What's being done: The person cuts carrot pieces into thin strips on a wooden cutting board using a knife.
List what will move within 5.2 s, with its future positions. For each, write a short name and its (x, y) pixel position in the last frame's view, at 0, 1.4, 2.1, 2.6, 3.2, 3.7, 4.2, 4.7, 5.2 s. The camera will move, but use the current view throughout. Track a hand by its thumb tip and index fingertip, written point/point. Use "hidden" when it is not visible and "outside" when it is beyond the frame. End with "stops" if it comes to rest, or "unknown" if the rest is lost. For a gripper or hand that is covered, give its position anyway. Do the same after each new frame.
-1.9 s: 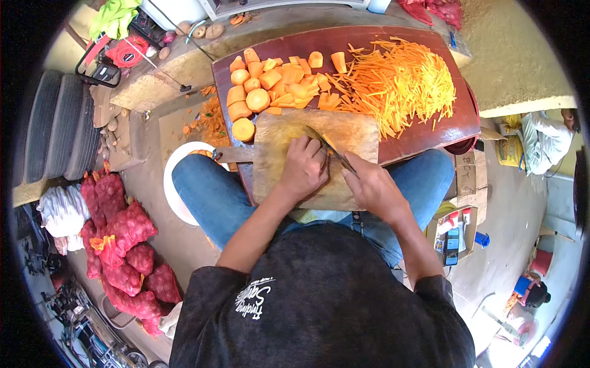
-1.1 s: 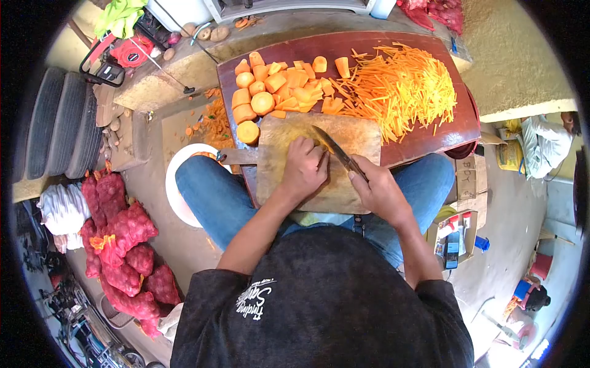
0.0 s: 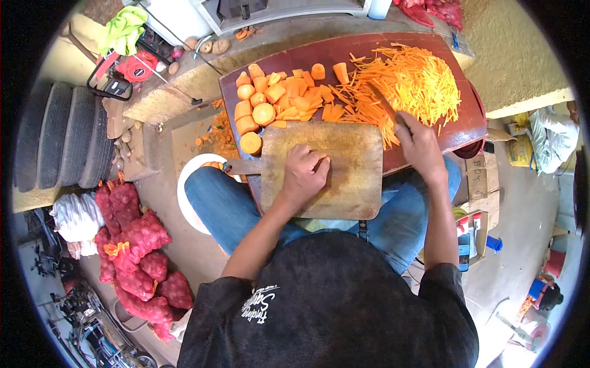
cleaver with dark patterned blade: (385, 104) (417, 106) (403, 105) (401, 105) (401, 106) (398, 106) (371, 143) (344, 162) (339, 165)
small bunch of carrot slices cut into strips: hidden hidden hidden hidden (339, 111) (324, 97) (327, 148) (326, 158) (327, 160)
left hand: (326, 160)/(323, 159) (382, 90)/(384, 78) (347, 112)/(351, 99) (356, 116)/(360, 99) (336, 117)/(342, 105) (323, 102)/(331, 87) (331, 156)/(327, 147) (320, 169)/(320, 160) (321, 172)/(321, 161)
right hand: (396, 126)/(397, 115) (431, 105)/(422, 103) (413, 105)/(407, 105) (411, 106)/(406, 108) (410, 108)/(403, 105) (407, 109)/(401, 102) (384, 151)/(375, 146) (358, 184)/(354, 169) (351, 191)/(348, 173)

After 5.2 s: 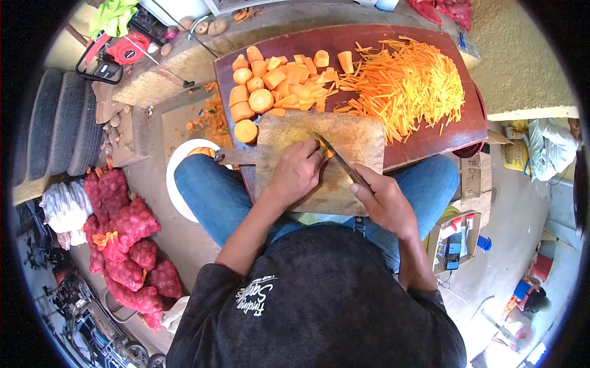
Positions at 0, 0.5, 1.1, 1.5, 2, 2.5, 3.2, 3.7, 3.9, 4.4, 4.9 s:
cleaver with dark patterned blade: (341, 161) (335, 162) (330, 158) (332, 160) (328, 159) (331, 164) (331, 164) (333, 164) (338, 161) (358, 141) (392, 119)
small bunch of carrot slices cut into strips: (327, 154) (325, 149) (324, 149) (325, 150) (325, 151) (324, 152) (319, 153) (321, 150) (324, 149) (342, 132) (362, 112)
left hand: (320, 166)/(321, 154) (317, 167)/(322, 157) (317, 166)/(321, 158) (314, 168)/(318, 158) (314, 169)/(316, 158) (315, 167)/(317, 155) (314, 166)/(312, 161) (318, 157)/(314, 153) (315, 157)/(312, 152) (308, 148)/(305, 147) (360, 120)/(358, 106)
right hand: (353, 189)/(350, 169) (348, 191)/(345, 169) (343, 186)/(342, 164) (343, 187)/(340, 165) (339, 185)/(337, 163) (341, 188)/(339, 169) (342, 185)/(342, 172) (342, 187)/(342, 172) (349, 189)/(349, 170) (372, 163)/(371, 150) (400, 147)/(403, 129)

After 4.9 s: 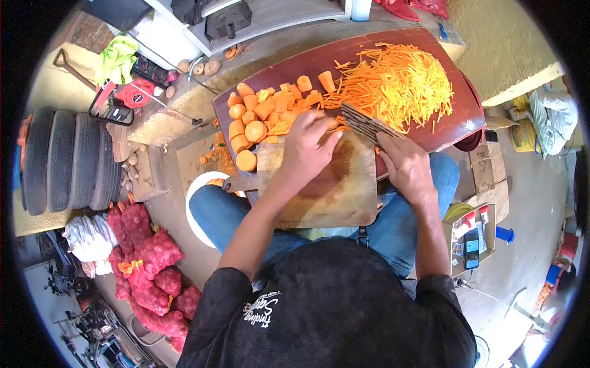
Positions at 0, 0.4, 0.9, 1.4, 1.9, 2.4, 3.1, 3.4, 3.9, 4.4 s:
cleaver with dark patterned blade: (371, 127) (385, 135) (369, 127) (374, 127) (373, 128) (360, 149) (332, 178) (334, 182) (325, 176) (326, 178)
small bunch of carrot slices cut into strips: hidden hidden hidden hidden (316, 102) (327, 160) (322, 170) (324, 173) (326, 173) (323, 177)
left hand: (339, 134)/(334, 122) (356, 101)/(357, 90) (327, 126)/(327, 119) (310, 99)/(309, 90) (316, 105)/(315, 93) (328, 163)/(323, 152) (320, 187)/(320, 178) (321, 191)/(323, 177) (319, 188)/(321, 177) (320, 186)/(319, 178)
right hand: (384, 152)/(383, 134) (391, 158)/(387, 141) (387, 151)/(388, 135) (386, 149)/(388, 133) (386, 149)/(388, 134) (377, 173)/(379, 154) (348, 198)/(349, 182) (349, 205)/(348, 186) (341, 199)/(339, 184) (341, 201)/(341, 189)

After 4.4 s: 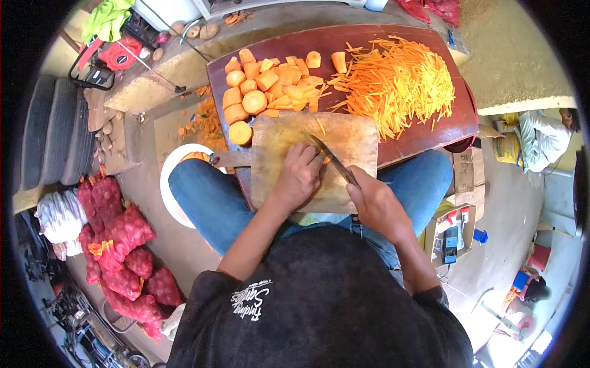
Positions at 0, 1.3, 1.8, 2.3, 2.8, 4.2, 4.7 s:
cleaver with dark patterned blade: (335, 161) (329, 163) (329, 162) (334, 164) (372, 108) (377, 119) (382, 114)
left hand: (321, 169)/(321, 160) (316, 169)/(315, 163) (316, 168)/(314, 160) (302, 148)/(300, 146) (308, 149)/(305, 148) (325, 86)/(327, 81) (334, 105)/(337, 100)
right hand: (348, 187)/(349, 175) (341, 186)/(342, 175) (342, 185)/(344, 174) (349, 188)/(346, 171) (384, 121)/(384, 112) (386, 146)/(386, 127) (390, 140)/(392, 122)

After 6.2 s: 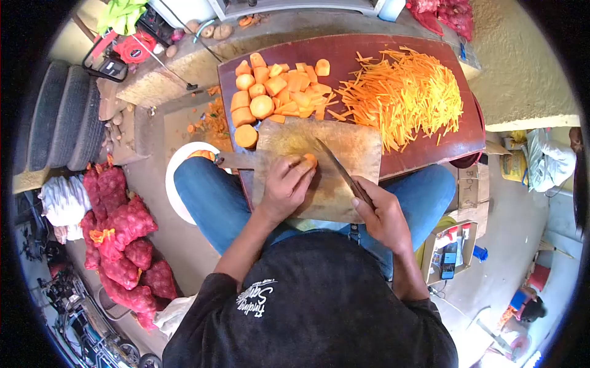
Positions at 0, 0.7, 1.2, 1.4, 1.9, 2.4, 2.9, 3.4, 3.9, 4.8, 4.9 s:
cleaver with dark patterned blade: (344, 173) (329, 191) (324, 185) (320, 173) (325, 188) (317, 173) (312, 172) (319, 181) (313, 170) stops
right hand: (354, 202)/(355, 178) (343, 226)/(344, 199) (340, 219)/(339, 195) (333, 200)/(332, 183) (339, 215)/(338, 192) (332, 203)/(333, 179) (329, 202)/(329, 180) (336, 213)/(336, 186) (326, 197)/(326, 174) (328, 204)/(327, 179) (326, 204)/(326, 179)

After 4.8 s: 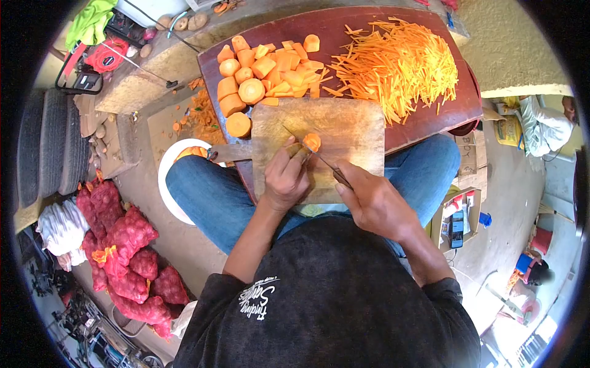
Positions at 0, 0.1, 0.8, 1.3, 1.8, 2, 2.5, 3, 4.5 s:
cleaver with dark patterned blade: (319, 157) (319, 156) (320, 155) (320, 155) (315, 156) (316, 156) (352, 148) (345, 155) (342, 156)
left hand: (305, 158)/(307, 150) (304, 158)/(306, 150) (308, 155)/(306, 147) (307, 156)/(306, 147) (305, 156)/(306, 148) (307, 156)/(306, 149) (317, 157)/(311, 137) (305, 149)/(311, 135) (309, 148)/(301, 124)
right hand: (340, 188)/(337, 161) (338, 187)/(335, 161) (340, 183)/(334, 158) (340, 185)/(336, 159) (333, 183)/(329, 160) (335, 183)/(332, 159) (365, 176)/(363, 156) (357, 181)/(354, 163) (351, 180)/(350, 161)

